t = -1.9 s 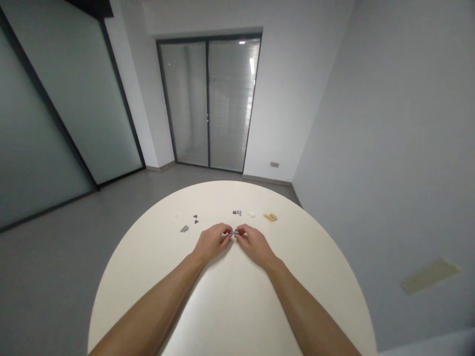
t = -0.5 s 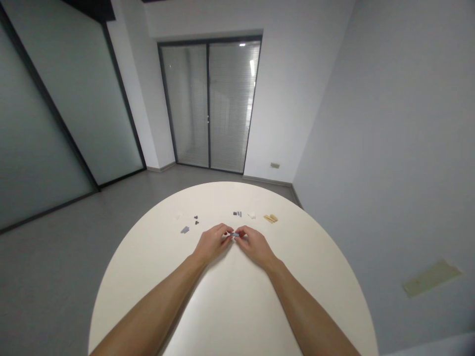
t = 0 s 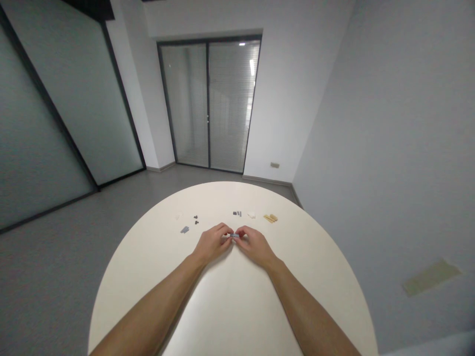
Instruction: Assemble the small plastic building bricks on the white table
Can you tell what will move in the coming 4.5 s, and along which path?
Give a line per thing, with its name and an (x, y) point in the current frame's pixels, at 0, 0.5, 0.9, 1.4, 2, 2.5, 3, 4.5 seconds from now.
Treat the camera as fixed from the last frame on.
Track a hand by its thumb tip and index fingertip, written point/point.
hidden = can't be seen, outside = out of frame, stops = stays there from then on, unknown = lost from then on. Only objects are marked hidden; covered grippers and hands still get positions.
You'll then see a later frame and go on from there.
small gray brick: (235, 235) (233, 236) (234, 235) (234, 233) (234, 234) (234, 234) (235, 234) (242, 214)
right hand: (236, 238)/(235, 237) (235, 238)/(234, 237) (236, 238)/(234, 236) (237, 235)/(234, 233) (238, 236)/(235, 234) (238, 236)/(236, 234) (238, 236)/(236, 235) (244, 215)/(244, 214)

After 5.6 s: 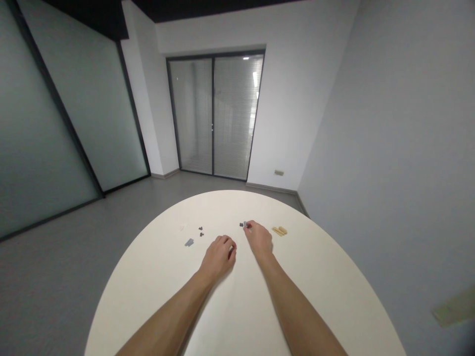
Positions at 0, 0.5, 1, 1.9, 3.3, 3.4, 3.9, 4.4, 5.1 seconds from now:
small dark gray brick: (202, 234) hidden hidden (234, 249) (244, 248) stops
left hand: (233, 249)/(236, 250) (219, 240)/(221, 235) (207, 237)/(209, 231) (231, 248)/(234, 250) (241, 249)/(243, 248) stops
right hand: (246, 227)/(247, 226) (247, 241)/(250, 232) (252, 251)/(249, 245) (249, 252)/(243, 249) (248, 249)/(244, 248) (248, 248)/(244, 248) (247, 249)/(243, 244) (246, 249)/(246, 249) (246, 250)/(246, 249)

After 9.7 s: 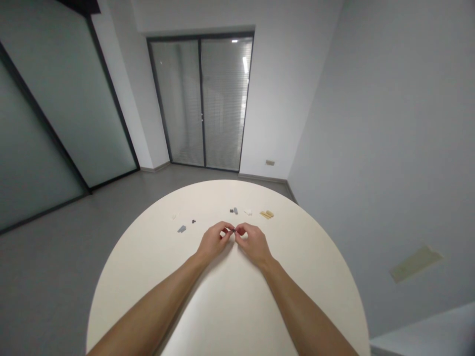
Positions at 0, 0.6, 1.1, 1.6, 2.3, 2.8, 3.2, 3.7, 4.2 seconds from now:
left hand: (231, 232)/(235, 231) (231, 230)/(234, 229) (231, 232)/(235, 231) (230, 233)/(233, 230) (230, 232)/(234, 230) (230, 230)/(234, 226) stops

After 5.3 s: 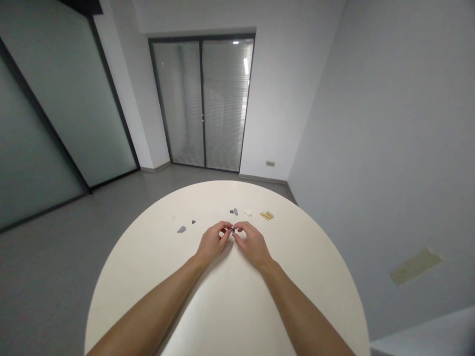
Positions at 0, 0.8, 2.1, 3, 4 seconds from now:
right hand: (236, 234)/(233, 229) (235, 234)/(232, 233) (229, 227)/(227, 216) (230, 226)/(227, 221) (230, 226)/(229, 217)

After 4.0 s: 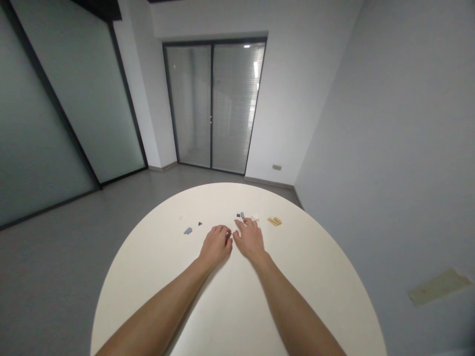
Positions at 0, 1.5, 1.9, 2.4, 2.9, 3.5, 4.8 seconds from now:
flat gray brick plate: (189, 229) hidden hidden (227, 236) (230, 239) (234, 231) (235, 229)
flat gray brick plate: (186, 232) hidden hidden hidden (214, 229) (230, 231) (232, 230)
left hand: (230, 238)/(232, 236) (189, 228)/(191, 225) (207, 230)/(210, 225) (223, 235)/(225, 232) (212, 229)/(214, 231) (230, 236)/(231, 235) (231, 233)/(232, 233)
right hand: (237, 231)/(236, 220) (239, 236)/(239, 227) (239, 236)/(238, 228) (233, 238)/(228, 235) (233, 239)/(230, 238) (237, 232)/(233, 230) (238, 231)/(234, 230)

